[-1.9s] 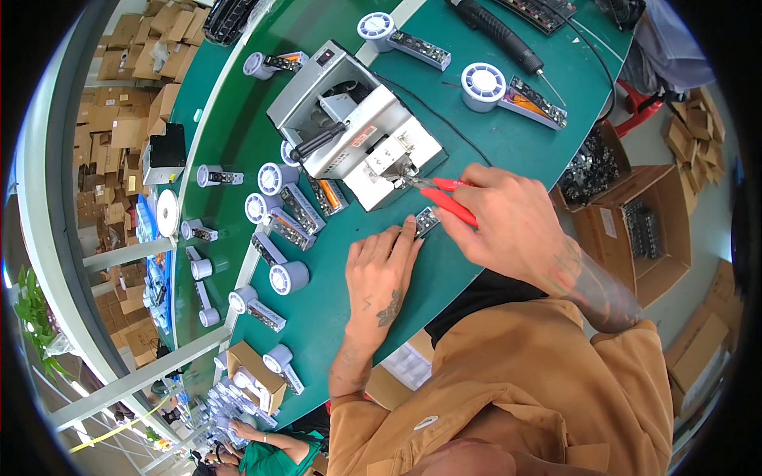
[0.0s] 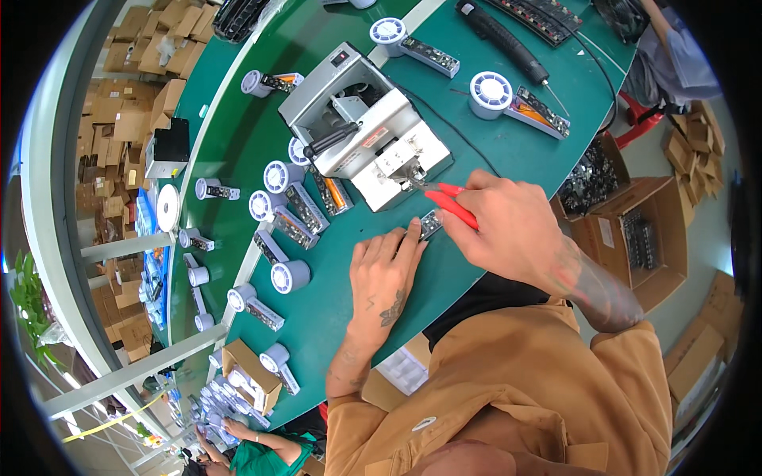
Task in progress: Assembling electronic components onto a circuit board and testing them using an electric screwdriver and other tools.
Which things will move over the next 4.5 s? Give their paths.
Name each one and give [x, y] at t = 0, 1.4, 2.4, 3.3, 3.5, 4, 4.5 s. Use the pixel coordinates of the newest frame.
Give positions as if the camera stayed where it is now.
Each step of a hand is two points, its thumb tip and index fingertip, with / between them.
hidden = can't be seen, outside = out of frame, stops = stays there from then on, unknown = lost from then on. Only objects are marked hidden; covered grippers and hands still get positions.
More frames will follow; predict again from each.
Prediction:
red-handled cutting pliers: [444, 198] [580, 64] [587, 73] hidden hidden hidden [563, 65]
lavender handheld fan with exposed circuit board: [421, 230] [406, 241] [398, 255] stops
lavender handheld fan with exposed circuit board: [195, 270] [195, 270] [192, 278] [238, 336] stops
lavender handheld fan with exposed circuit board: [195, 239] [195, 239] [195, 239] [195, 239] [192, 260] [174, 286] [229, 327]
left hand: [422, 247]/[416, 224] [421, 242]/[406, 212] [197, 285]/[190, 285] [193, 265]/[183, 279] [203, 248]/[193, 266] [193, 290]/[181, 293] [243, 334]/[230, 332]
right hand: [453, 216]/[470, 214] [579, 70]/[579, 57] [584, 75]/[585, 63] [573, 61]/[574, 57] [573, 59]/[573, 55] [568, 59]/[570, 57] [564, 58]/[563, 55]

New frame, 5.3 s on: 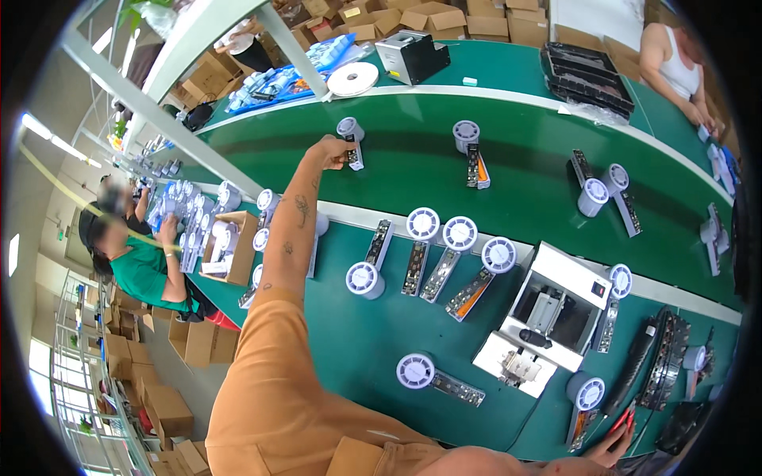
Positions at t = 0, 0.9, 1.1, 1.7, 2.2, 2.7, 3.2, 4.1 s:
lavender handheld fan with exposed circuit board: [351, 142] [357, 237] stops
lavender handheld fan with orange battery: [472, 152] [472, 152] [465, 152] [456, 151] [428, 141] [287, 223] [317, 217] [310, 225]
lavender handheld fan with exposed circuit board: [588, 187] [588, 187] [588, 187] [588, 187] [588, 187] [588, 187] [588, 187] [528, 150]
left hand: [358, 146]/[349, 153] [393, 177]/[370, 192] [467, 148]/[439, 164] [459, 146]/[448, 163] [436, 143]/[422, 149] [300, 225]/[289, 224] [324, 229]/[308, 236] [501, 152]/[501, 145]

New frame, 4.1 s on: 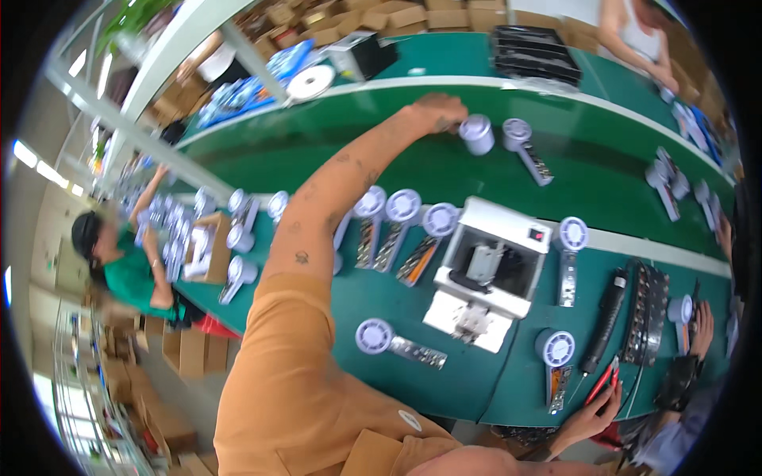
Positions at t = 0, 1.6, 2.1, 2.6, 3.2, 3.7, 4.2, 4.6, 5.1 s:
red-handled cutting pliers: [606, 380] hidden [533, 407] stops
black electric screwdriver: [605, 321] [617, 312] [642, 440] [492, 403] [502, 348] [495, 368] [480, 371] [475, 371] [526, 422]
lavender handheld fan with exposed circuit board: [472, 129] [268, 222] stops
left hand: [452, 135]/[452, 129] [150, 437]/[138, 426] [401, 364]/[414, 359] [405, 363]/[415, 357] stops
right hand: [613, 391]/[619, 385] [611, 294]/[627, 300] unknown

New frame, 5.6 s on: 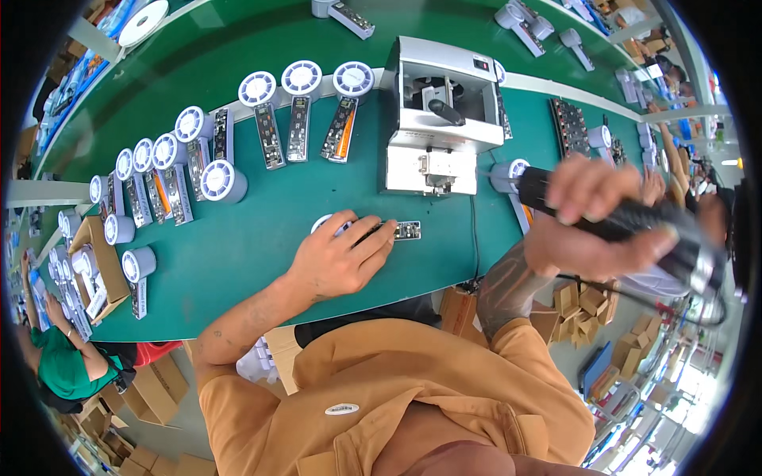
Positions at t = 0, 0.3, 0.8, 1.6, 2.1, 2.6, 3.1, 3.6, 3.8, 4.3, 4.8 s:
black electric screwdriver: [617, 220] [547, 204] [528, 190] [521, 198] [552, 157] [527, 192] [530, 198] [528, 202] [526, 204] [522, 207] [578, 202]
lavender handheld fan with exposed circuit board: [367, 231] [365, 230] [365, 231] [365, 231] [366, 232] [365, 230] [364, 232] [364, 231] [364, 231] [364, 232] [385, 231]
left hand: [376, 249]/[381, 241] [377, 247]/[382, 239] [378, 247]/[381, 239] [378, 247]/[382, 238] [377, 246]/[381, 239] [378, 243]/[381, 236] [379, 243]/[381, 237] [380, 244]/[381, 238] [380, 244]/[381, 238] [380, 244]/[380, 238] [392, 246]/[401, 238]
right hand: [668, 253]/[620, 192] [527, 204]/[537, 139] [506, 185]/[511, 143] [489, 192]/[490, 165] [527, 136]/[496, 149] [503, 179]/[511, 146] [513, 188]/[514, 149] [511, 190]/[514, 152] [508, 195]/[514, 151] [499, 201]/[506, 166] [571, 184]/[525, 173]

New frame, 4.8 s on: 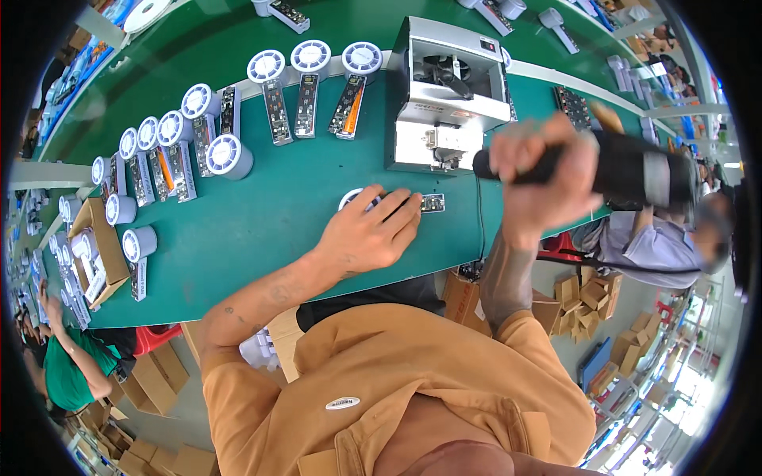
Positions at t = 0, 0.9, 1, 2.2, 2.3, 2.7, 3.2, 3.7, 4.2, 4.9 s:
black electric screwdriver: [586, 167] [495, 142] [492, 143] [504, 149] [499, 149] [486, 182] [480, 183] [545, 191] [533, 238] [527, 241]
left hand: [399, 223]/[408, 214] [376, 228]/[375, 179] [377, 228]/[376, 179] [378, 227]/[379, 177] [377, 227]/[380, 177] [380, 225]/[380, 176] [381, 225]/[381, 177] [375, 229]/[380, 184] [378, 223]/[375, 217] [378, 208]/[361, 199]
right hand: [578, 147]/[533, 140] [425, 137]/[442, 111] [423, 138]/[440, 116] [482, 135]/[471, 104] [476, 138]/[467, 108] [439, 204]/[429, 125] [565, 224]/[435, 150] [623, 216]/[569, 158] [572, 257]/[541, 209] [552, 253]/[532, 210]

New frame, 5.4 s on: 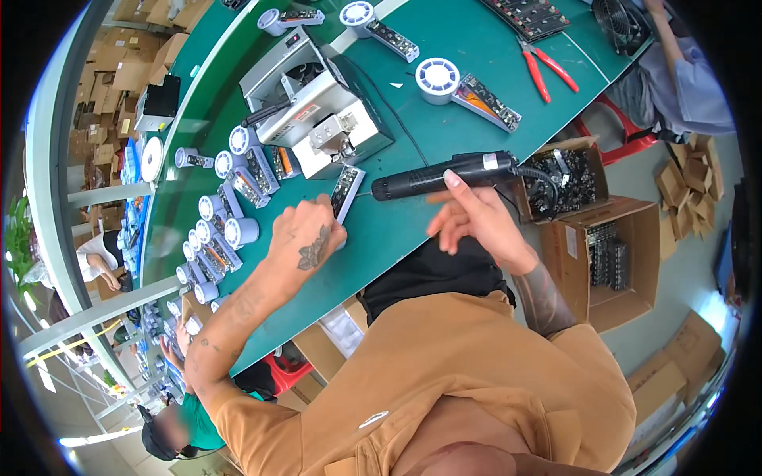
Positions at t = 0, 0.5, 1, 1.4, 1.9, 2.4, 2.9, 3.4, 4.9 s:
small black hand screwdriver: [264, 114] [264, 114] [264, 114] [226, 95] [352, 227] [349, 237] [368, 241] [374, 237] [270, 44]
lavender handheld fan with exposed circuit board: [339, 205] [321, 232] [320, 230] [317, 234] [309, 235] [311, 236] [326, 237] [323, 239] [324, 230]
left hand: [332, 227]/[320, 222] [316, 247]/[304, 240] [318, 252]/[304, 241] [314, 247]/[302, 229] [304, 250]/[301, 228] [305, 252]/[301, 227] [320, 253]/[310, 230] stops
right hand: [463, 165]/[439, 197] [455, 220]/[456, 234] [472, 61]/[482, 59] [239, 123]/[239, 102] [350, 229]/[341, 221] [348, 238]/[340, 230] [365, 245]/[359, 235] [368, 241]/[363, 230] [256, 51]/[269, 45]

